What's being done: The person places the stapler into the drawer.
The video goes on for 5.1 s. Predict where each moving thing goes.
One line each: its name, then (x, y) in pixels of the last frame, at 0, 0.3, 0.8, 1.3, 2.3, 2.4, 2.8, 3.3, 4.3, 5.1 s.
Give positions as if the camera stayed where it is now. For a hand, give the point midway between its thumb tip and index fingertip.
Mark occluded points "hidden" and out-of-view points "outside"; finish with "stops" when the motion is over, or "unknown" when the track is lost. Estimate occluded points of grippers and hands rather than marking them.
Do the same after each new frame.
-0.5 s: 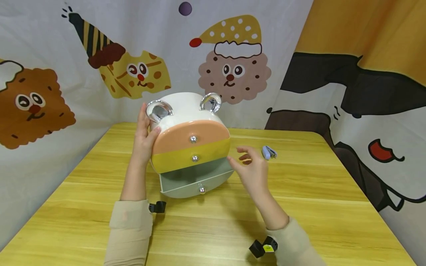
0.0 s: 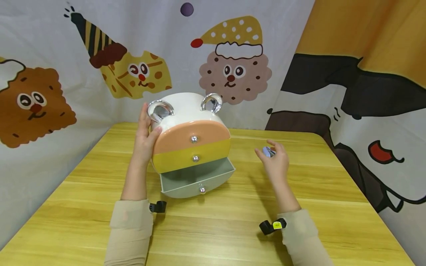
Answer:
small light blue stapler: (268, 151) (268, 151) (268, 151) (269, 152) (269, 152) (268, 151) (262, 147) (250, 147) (215, 166) (203, 176)
right hand: (263, 145) (272, 146) (275, 149) (273, 151) (271, 152) (270, 152) (265, 149) (253, 149) (218, 167) (211, 167)

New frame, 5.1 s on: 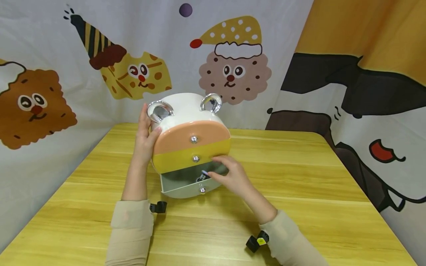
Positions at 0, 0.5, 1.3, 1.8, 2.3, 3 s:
small light blue stapler: (202, 177) (190, 176) (190, 176) (190, 176) (190, 176) hidden
green drawer with silver knob: (198, 181) (198, 181) (198, 181) (198, 181) (196, 175) (193, 172)
right hand: (211, 167) (210, 174) (204, 191) (202, 193) (199, 185) (196, 175)

